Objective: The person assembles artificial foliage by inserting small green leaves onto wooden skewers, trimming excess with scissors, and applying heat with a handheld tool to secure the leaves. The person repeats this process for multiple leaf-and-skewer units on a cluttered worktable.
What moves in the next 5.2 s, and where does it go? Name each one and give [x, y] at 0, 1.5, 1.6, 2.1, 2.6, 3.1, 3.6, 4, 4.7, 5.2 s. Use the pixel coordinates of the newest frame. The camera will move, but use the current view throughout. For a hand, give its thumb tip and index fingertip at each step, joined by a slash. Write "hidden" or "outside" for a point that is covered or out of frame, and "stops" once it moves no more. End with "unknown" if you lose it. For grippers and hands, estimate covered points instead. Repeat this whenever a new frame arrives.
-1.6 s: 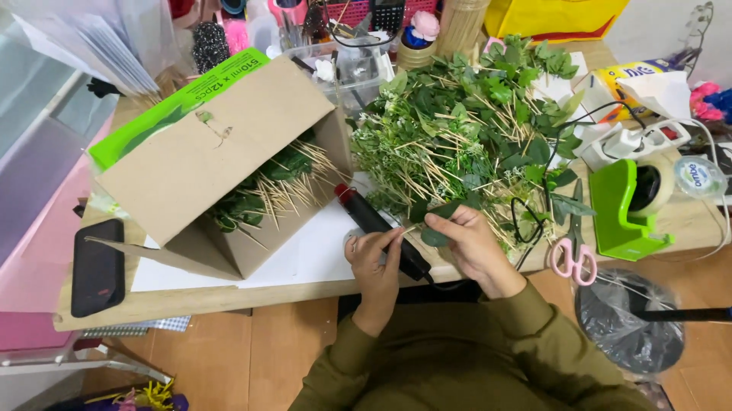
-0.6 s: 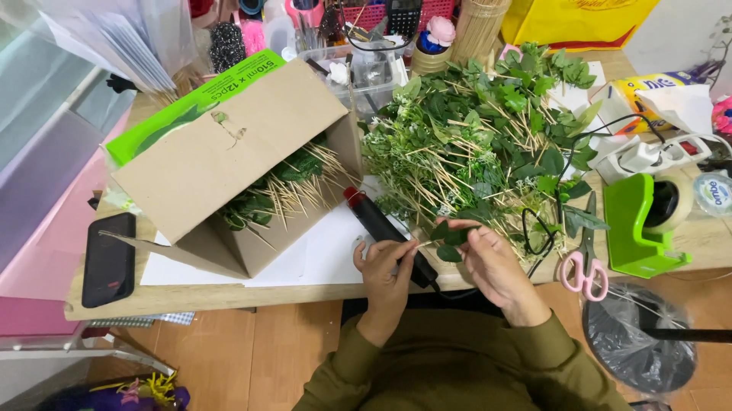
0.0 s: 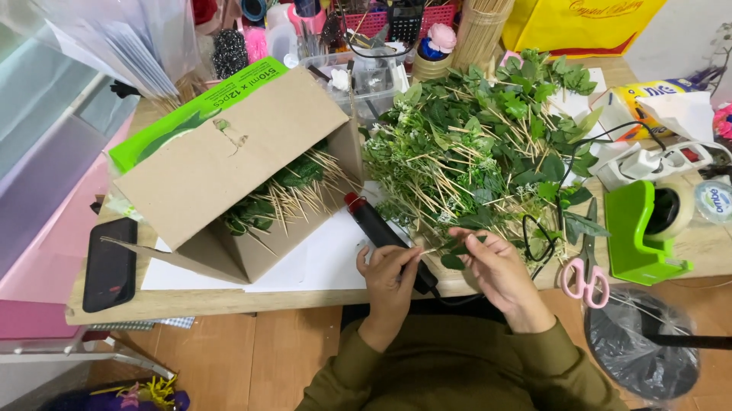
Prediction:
dark green leaf sprig on skewer: [452, 245] [456, 246] [458, 244] [454, 244] [455, 247] [458, 259] [461, 258] [460, 262] [462, 275] [450, 242]
left hand: [416, 256]/[420, 247] [412, 254]/[423, 245] [412, 250]/[421, 240] [416, 258]/[422, 251] [421, 263]/[424, 255] [431, 270]/[437, 263] [432, 271]/[438, 265] [432, 272]/[438, 266] [431, 272]/[439, 267] [429, 262]/[431, 256]
right hand: [471, 239]/[465, 240] [520, 234]/[480, 225] [486, 259]/[466, 246] [460, 268]/[455, 256] [494, 250]/[471, 239] [459, 254]/[458, 250] [474, 248]/[465, 240] [489, 242]/[476, 230] [451, 258]/[450, 260] [450, 252]/[449, 237]

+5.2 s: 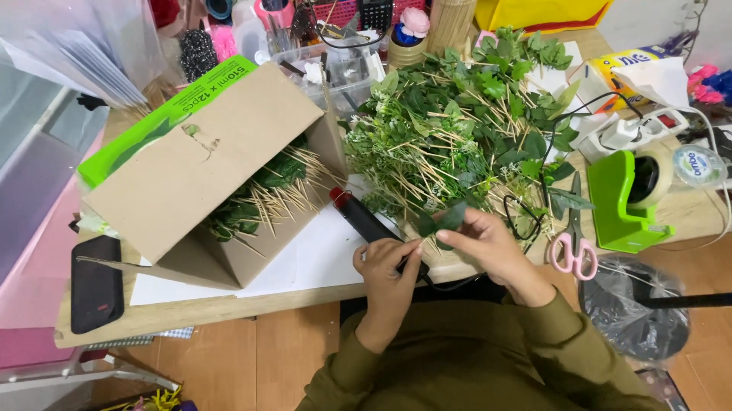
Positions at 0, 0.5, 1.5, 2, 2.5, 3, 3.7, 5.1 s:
dark green leaf sprig on skewer: [438, 226] [438, 223] [433, 212] [443, 215] [428, 195] [426, 199] [385, 204] hidden
left hand: [419, 249]/[421, 242] [430, 254]/[429, 246] [431, 230]/[429, 226] [456, 233]/[462, 240] [435, 210]/[433, 205] [433, 219]/[444, 216] [398, 228]/[397, 217] [306, 188]/[297, 176]
right hand: [439, 236]/[437, 222] [431, 229]/[431, 224] [437, 250]/[430, 234] [453, 253]/[448, 247] [437, 224]/[438, 212] [439, 240]/[432, 229] [415, 251]/[408, 229] [481, 241]/[471, 230]

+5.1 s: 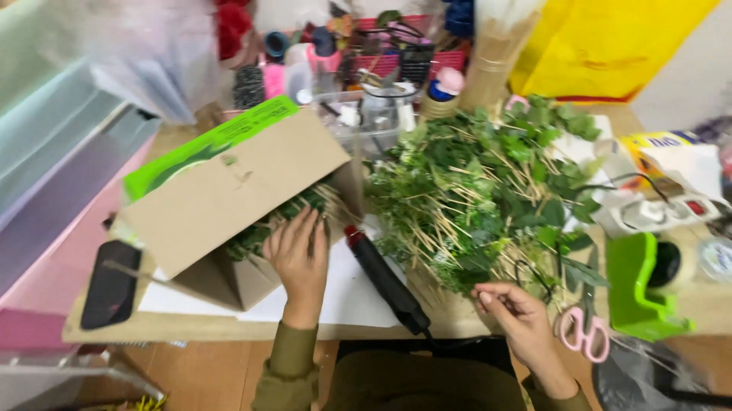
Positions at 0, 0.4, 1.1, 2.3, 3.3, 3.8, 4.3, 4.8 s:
veined green leaf sprig on skewer: hidden hidden hidden [522, 128] [390, 245] [339, 236] [354, 252] [361, 279]
black heat gun with red nozzle: [388, 282] [388, 282] [388, 282] [388, 282] [381, 281] [443, 304] [496, 305] [480, 309]
left hand: [321, 224]/[315, 212] [366, 266]/[366, 255] [356, 261]/[355, 249] [397, 267]/[402, 252] [388, 290]/[386, 272] [348, 272]/[349, 259] [341, 282]/[344, 267] [329, 310]/[347, 296]
right hand: [484, 302]/[476, 289] [572, 276]/[567, 263] [501, 159]/[502, 159] [538, 135]/[536, 132] [387, 331]/[390, 281] [474, 366]/[453, 295] [520, 363]/[499, 300] [525, 354]/[494, 296]

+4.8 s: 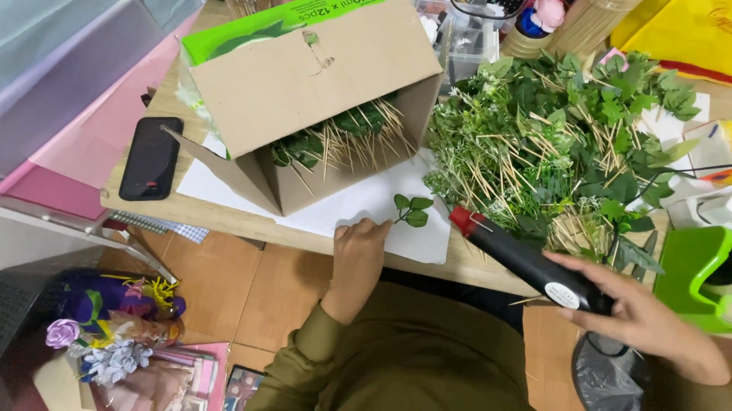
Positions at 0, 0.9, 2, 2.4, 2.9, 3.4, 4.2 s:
veined green leaf sprig on skewer: [409, 212] [379, 213] stops
black heat gun with red nozzle: [532, 266] [455, 214] [418, 182] [409, 183] [423, 165] [388, 174] [404, 167]
left hand: [369, 236]/[391, 225] [351, 237]/[363, 227] [350, 237]/[362, 229] [343, 239]/[360, 232] [344, 242]/[360, 234] [343, 243]/[357, 238] [351, 242]/[359, 236]
right hand: [569, 318]/[552, 256] [474, 228]/[435, 206] [425, 181]/[402, 172] [416, 176]/[399, 179] [426, 158]/[410, 158] [385, 167]/[374, 174] [403, 162]/[402, 159]

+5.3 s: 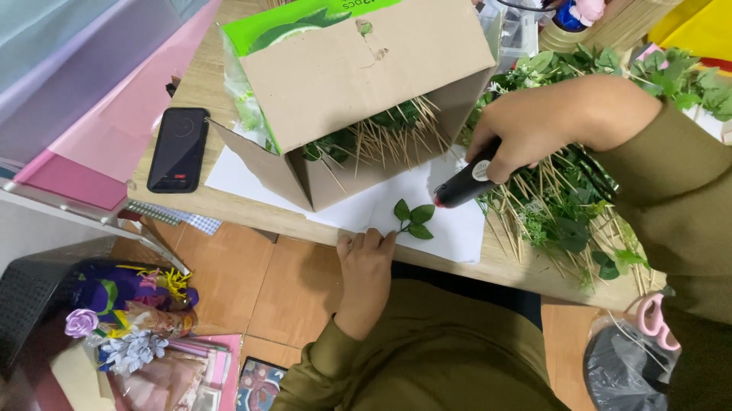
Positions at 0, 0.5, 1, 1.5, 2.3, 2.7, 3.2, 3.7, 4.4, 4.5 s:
veined green leaf sprig on skewer: [411, 221] [414, 222] [418, 206] [464, 199] [449, 214] [446, 214] [446, 214] [440, 206] [499, 199] [501, 199]
black heat gun with red nozzle: [476, 177] [457, 215] [565, 220] [551, 238] [540, 226] [490, 208] [486, 211] [561, 217] [472, 213] [475, 213]
left hand: [375, 248]/[393, 234] [379, 250]/[393, 233] [384, 229]/[396, 224] [434, 212]/[444, 209] [413, 235]/[429, 226] [412, 236]/[429, 225] [415, 234]/[427, 227] [401, 233]/[419, 221] [448, 222]/[471, 213] [451, 221]/[473, 212]
right hand: [495, 177]/[485, 182] [478, 216]/[470, 218] [623, 248]/[582, 200] [586, 283]/[578, 230] [574, 244]/[529, 216] [514, 211]/[492, 214] [509, 218]/[496, 219] [613, 250]/[567, 203] [471, 261]/[476, 217] [481, 250]/[486, 227]

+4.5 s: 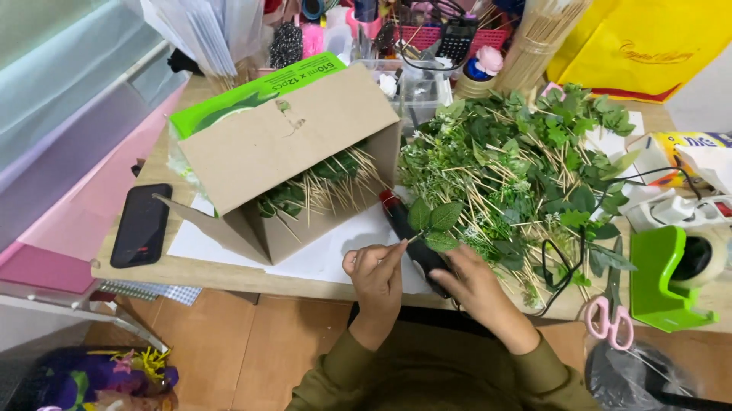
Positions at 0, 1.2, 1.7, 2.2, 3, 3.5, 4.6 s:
veined green leaf sprig on skewer: [430, 227] [484, 251] [489, 261] [491, 254] [479, 263] stops
left hand: [393, 253]/[407, 242] [456, 265]/[460, 256] [455, 266]/[460, 262] [460, 260]/[399, 212] [468, 254]/[462, 233] [464, 253]/[459, 233] [466, 253]/[444, 222]
right hand: [428, 276]/[431, 255] [489, 254]/[510, 211] [485, 254]/[510, 203] [491, 247]/[506, 206] [481, 262]/[496, 214] [476, 267]/[495, 220] [605, 323]/[615, 329]

